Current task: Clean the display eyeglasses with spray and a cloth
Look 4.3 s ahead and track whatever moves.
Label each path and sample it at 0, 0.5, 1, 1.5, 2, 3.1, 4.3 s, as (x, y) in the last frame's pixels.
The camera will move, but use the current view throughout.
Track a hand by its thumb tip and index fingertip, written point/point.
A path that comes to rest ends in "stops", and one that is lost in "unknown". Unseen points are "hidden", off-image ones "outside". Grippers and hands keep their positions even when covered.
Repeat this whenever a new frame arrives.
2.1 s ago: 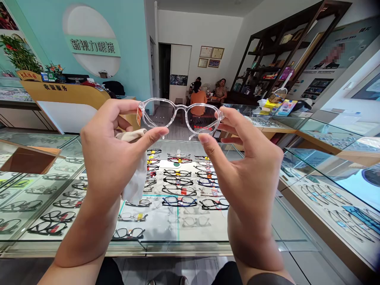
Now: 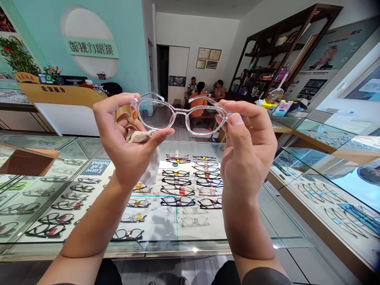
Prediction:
clear-framed eyeglasses: (180, 116) (181, 115) (185, 116) (183, 116) (176, 118) (190, 113) (179, 120)
beige cleaning cloth: (149, 161) (151, 163) (152, 164) (153, 164) (154, 166) (152, 164) (159, 173)
left hand: (174, 128)/(135, 101) (176, 128)/(142, 97) (180, 128)/(146, 101) (180, 137)/(140, 102) (175, 137)/(133, 106) (174, 126)/(153, 116) (186, 128)/(178, 130)
right hand: (229, 119)/(223, 109) (227, 122)/(224, 108) (217, 123)/(224, 98) (235, 115)/(225, 112) (227, 119)/(211, 111) (198, 124)/(194, 129) (181, 136)/(173, 132)

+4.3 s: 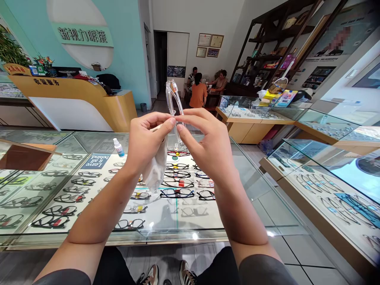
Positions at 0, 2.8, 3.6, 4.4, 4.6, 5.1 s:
beige cleaning cloth: (155, 166) hidden (148, 198) (151, 189) stops
dark red eyeglasses: hidden (180, 142) (181, 138) (169, 153) (168, 154) (165, 155)
left hand: (182, 118)/(175, 121) (180, 144)/(183, 144) (163, 150)/(180, 144) (164, 160)/(160, 163) (165, 160)/(160, 162) (166, 163)/(159, 163)
right hand: (177, 126)/(169, 122) (193, 129)/(198, 139) (174, 143)/(180, 153) (171, 155)/(174, 160) (170, 156)/(172, 161) (166, 158)/(170, 162)

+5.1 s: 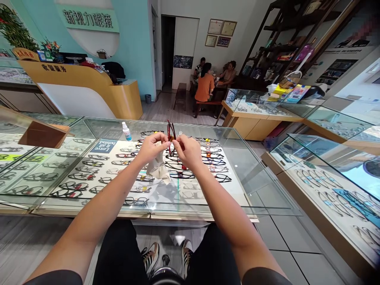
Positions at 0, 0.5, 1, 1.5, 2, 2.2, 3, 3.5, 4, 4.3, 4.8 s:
beige cleaning cloth: (158, 165) (155, 165) (153, 166) (155, 169) (155, 168) (156, 168) (152, 167) (147, 165) (131, 159) (135, 166) (135, 166)
dark red eyeglasses: (171, 137) (170, 138) (170, 136) (172, 137) (171, 136) (169, 135) (168, 131) (176, 132) (180, 130) stops
left hand: (172, 143)/(165, 144) (169, 141)/(163, 142) (168, 138)/(166, 139) (173, 141)/(170, 142) (172, 140)/(170, 141) (170, 137)/(167, 137) (168, 137)/(167, 137) (159, 131)/(157, 134) (131, 128)/(129, 131) (133, 129)/(133, 130) (137, 132)/(134, 128)
right hand: (172, 140)/(175, 145) (178, 136)/(178, 140) (180, 135)/(194, 124) (176, 138)/(190, 123) (184, 141)/(190, 122) (186, 143)/(188, 123) (165, 147)/(169, 134) (169, 143)/(168, 136) (172, 141)/(171, 134) (172, 140)/(172, 134) (174, 140)/(172, 137)

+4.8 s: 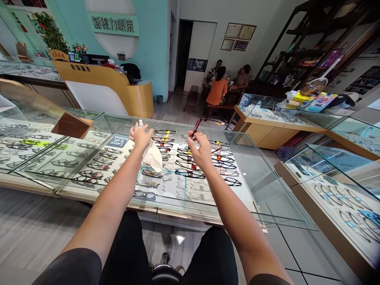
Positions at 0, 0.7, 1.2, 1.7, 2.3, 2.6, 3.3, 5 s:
dark red eyeglasses: (195, 130) (197, 128) (198, 128) (196, 130) (189, 135) (185, 139) (188, 135) (193, 135)
small spray bottle: (141, 128) (153, 114) (176, 126) (174, 132) (175, 135) (176, 137) (176, 136) hidden
left hand: (152, 130)/(149, 126) (160, 123)/(153, 106) (177, 134)/(165, 112) (174, 133)/(177, 130) (171, 123)/(175, 136) (177, 131)/(176, 140) (175, 130)/(175, 138) unknown
right hand: (188, 139)/(186, 137) (190, 138)/(187, 137) (190, 137)/(188, 136) (190, 137)/(186, 137) (186, 139)/(180, 143) (183, 143)/(177, 147) (188, 139)/(180, 142) (193, 135)/(185, 136)

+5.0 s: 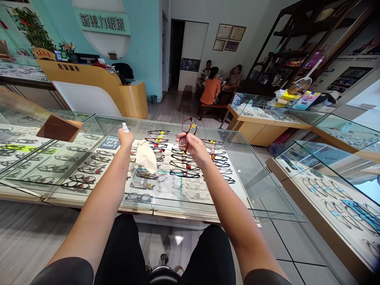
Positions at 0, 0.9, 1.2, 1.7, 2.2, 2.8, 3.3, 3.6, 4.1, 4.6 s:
beige cleaning cloth: (145, 156) (146, 156) (146, 156) (151, 146) (167, 151) (167, 150) (167, 150) (168, 151) (170, 151) (171, 147)
dark red eyeglasses: (186, 135) (187, 134) (187, 134) (186, 134) (181, 138) (176, 140) stops
right hand: (186, 135)/(179, 136) (186, 134)/(179, 136) (186, 134)/(179, 136) (186, 134)/(178, 137) (181, 139)/(173, 144) (176, 143)/(169, 150) (176, 143)/(169, 150) (176, 143)/(170, 151) (176, 144)/(170, 152) (174, 146)/(170, 155)

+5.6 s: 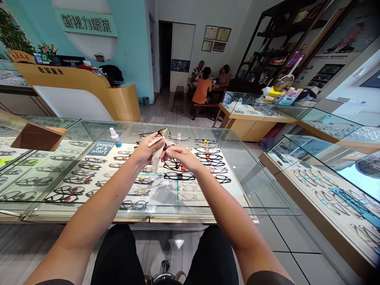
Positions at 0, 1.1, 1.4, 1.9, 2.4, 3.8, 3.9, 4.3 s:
beige cleaning cloth: (157, 152) (158, 153) (159, 154) (160, 154) (161, 147) (163, 152) (164, 152) (170, 155)
dark red eyeglasses: (165, 145) (166, 143) (167, 141) (168, 141) (166, 142) (178, 135) stops
left hand: (168, 140)/(162, 139) (168, 141)/(168, 141) (170, 143)/(169, 139) (172, 144)/(164, 150) (172, 143)/(166, 144) (166, 137)/(168, 139) (162, 135)/(169, 139) (174, 148)/(170, 139)
right hand: (164, 151)/(162, 160) (165, 151)/(161, 159) (166, 149)/(162, 157) (167, 148)/(163, 157) (167, 148)/(163, 158) (178, 135)/(169, 138) stops

